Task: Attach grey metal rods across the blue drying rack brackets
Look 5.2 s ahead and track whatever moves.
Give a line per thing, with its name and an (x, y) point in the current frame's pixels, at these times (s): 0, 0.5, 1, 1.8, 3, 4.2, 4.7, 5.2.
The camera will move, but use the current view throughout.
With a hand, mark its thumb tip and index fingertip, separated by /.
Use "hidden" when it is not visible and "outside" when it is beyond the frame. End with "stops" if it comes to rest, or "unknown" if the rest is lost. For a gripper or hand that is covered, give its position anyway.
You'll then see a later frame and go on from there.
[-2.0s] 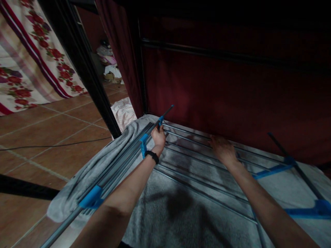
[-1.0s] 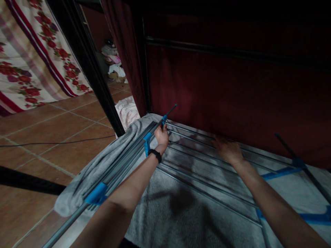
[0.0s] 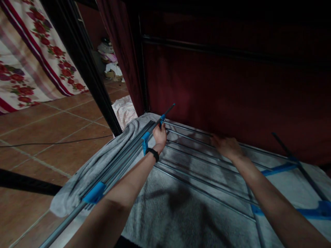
grey drying rack frame with blue brackets: (203, 169) (204, 170) (199, 166) stops
grey metal rod: (221, 141) (222, 140) (213, 134) (210, 135) (206, 134) stops
left hand: (163, 123)/(164, 123) (163, 124)/(164, 122) (192, 140)/(199, 133) (193, 135)/(200, 134) (189, 134)/(197, 132) stops
right hand: (213, 139)/(212, 139) (212, 138)/(212, 138) (211, 136)/(210, 136) (291, 148)/(281, 156) (269, 152)/(277, 152) stops

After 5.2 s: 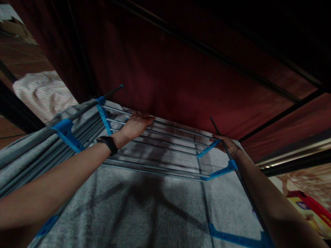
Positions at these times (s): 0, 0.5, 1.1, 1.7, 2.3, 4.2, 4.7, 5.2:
grey drying rack frame with blue brackets: (157, 155) (158, 155) (159, 156) (158, 154) (155, 154) (153, 148) (157, 149) (157, 153)
grey metal rod: (163, 123) (164, 122) (163, 123) (164, 124) (163, 124) (170, 127) stops
left hand: (147, 124)/(155, 122) (147, 122)/(154, 121) (146, 124)/(155, 122) (145, 124)/(155, 122) (144, 124)/(155, 122) (118, 93)/(120, 108) (119, 95)/(119, 109) (117, 95)/(117, 105)

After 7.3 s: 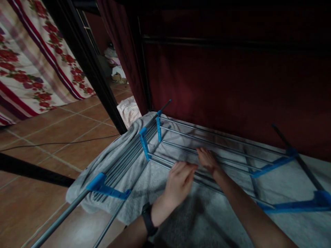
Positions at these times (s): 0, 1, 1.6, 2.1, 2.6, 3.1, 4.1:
left hand: (193, 168)/(198, 168) (148, 147)/(145, 147) (145, 143)/(143, 146) (161, 143)/(154, 136) (165, 134)/(161, 131) (164, 134)/(161, 133) (164, 136)/(162, 134)
right hand: (200, 154)/(196, 153) (196, 149)/(196, 152) (195, 150)/(196, 153) (195, 149)/(197, 152) (195, 148)/(197, 151) stops

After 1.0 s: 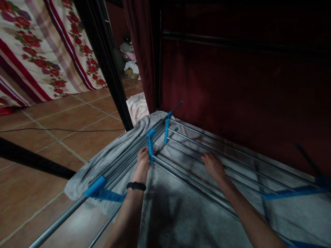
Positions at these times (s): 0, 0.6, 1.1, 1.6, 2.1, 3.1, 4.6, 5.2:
left hand: (153, 148)/(150, 148) (150, 144)/(148, 146) (167, 146)/(161, 137) (172, 136)/(168, 133) (171, 136)/(168, 135) (170, 139)/(169, 137) (168, 140)/(169, 137) (168, 136)/(168, 136)

